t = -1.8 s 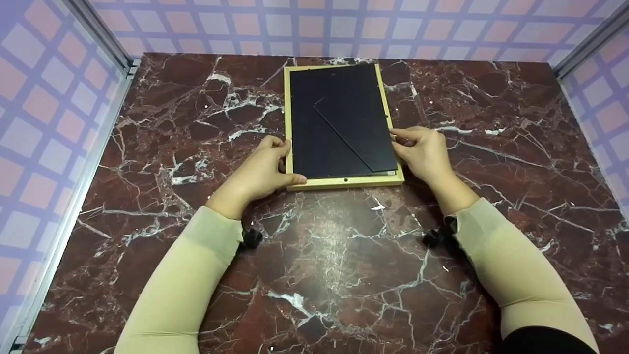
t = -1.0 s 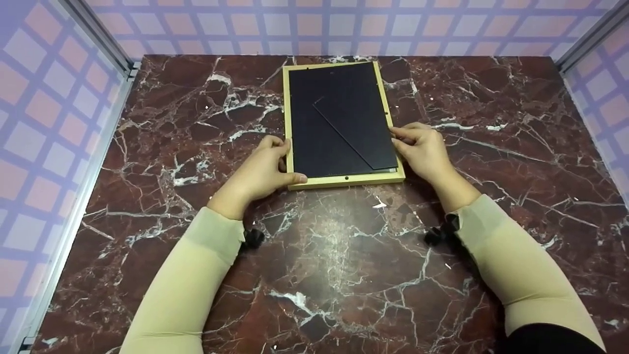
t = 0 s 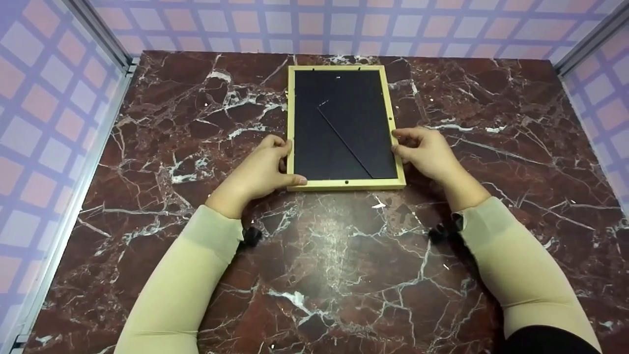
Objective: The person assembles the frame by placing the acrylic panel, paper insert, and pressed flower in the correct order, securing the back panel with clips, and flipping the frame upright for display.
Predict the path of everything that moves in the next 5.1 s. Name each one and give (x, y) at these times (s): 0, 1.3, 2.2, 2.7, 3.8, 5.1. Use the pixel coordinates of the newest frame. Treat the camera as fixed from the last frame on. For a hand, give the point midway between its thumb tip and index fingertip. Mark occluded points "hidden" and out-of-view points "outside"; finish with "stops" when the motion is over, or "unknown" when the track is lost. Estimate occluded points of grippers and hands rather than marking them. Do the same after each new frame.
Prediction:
left hand: (295, 155) (297, 159) (297, 160) (297, 160) (297, 160) (306, 165)
right hand: (389, 137) (388, 145) (379, 158) (368, 176) (380, 154) (389, 158)

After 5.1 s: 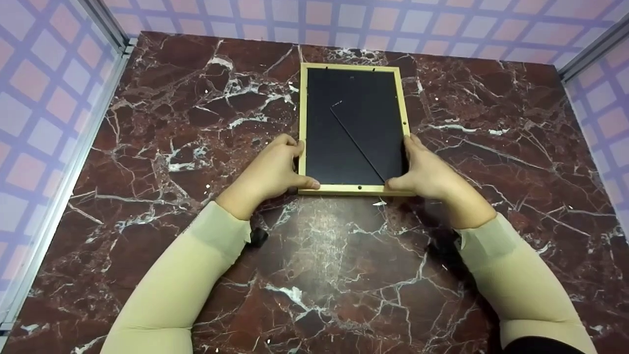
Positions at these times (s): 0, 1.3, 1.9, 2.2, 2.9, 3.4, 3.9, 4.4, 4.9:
right hand: (393, 155) (382, 175) (383, 179) (385, 181) (387, 179) (377, 172) (337, 164) (329, 174) (328, 176)

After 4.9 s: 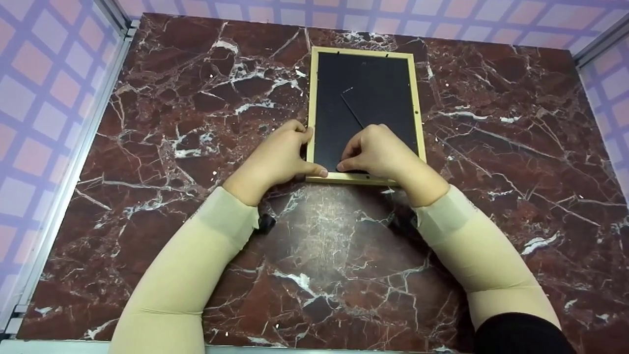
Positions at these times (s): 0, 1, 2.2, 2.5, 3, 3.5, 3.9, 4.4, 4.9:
light wooden picture frame: (366, 114) (368, 114) (372, 115) (373, 115) (374, 115) (374, 115) (374, 115) (374, 117) (375, 123)
left hand: (316, 147) (320, 147) (323, 145) (323, 145) (324, 145) (323, 147) (323, 147) (324, 148) (326, 160)
right hand: (336, 164) (332, 142) (320, 124) (322, 125) (325, 124) (327, 125) (327, 124) (335, 97) (327, 76)

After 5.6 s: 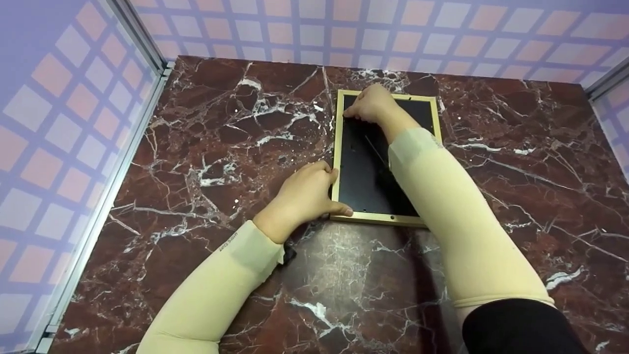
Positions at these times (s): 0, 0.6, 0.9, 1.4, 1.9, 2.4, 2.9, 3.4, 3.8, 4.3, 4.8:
right hand: (346, 113) (346, 112) (354, 104) (361, 100) (359, 100) (360, 102) (360, 103) (359, 106) (396, 93) (408, 102) (407, 106)

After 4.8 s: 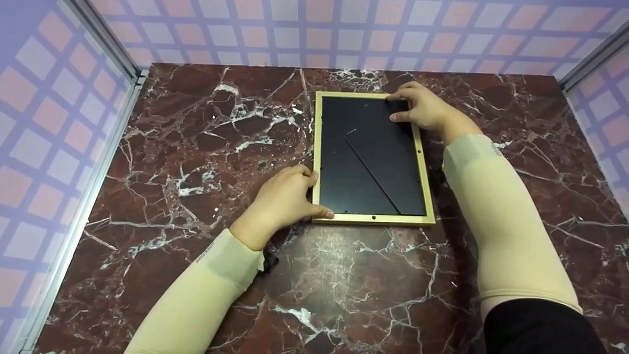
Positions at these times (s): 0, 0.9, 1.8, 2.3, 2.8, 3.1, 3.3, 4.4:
light wooden picture frame: (370, 155) (369, 155) (373, 157) (373, 157) (373, 156) (375, 149) (377, 143) (383, 93)
black back panel with stand: (370, 154) (370, 154) (370, 154) (373, 156) (372, 155) (375, 148) (377, 143) (383, 93)
left hand: (322, 189) (323, 189) (317, 154) (318, 155) (316, 154) (317, 150) (320, 147) (311, 115)
right hand: (385, 105) (386, 105) (372, 157) (374, 159) (374, 158) (375, 150) (378, 145) (381, 120)

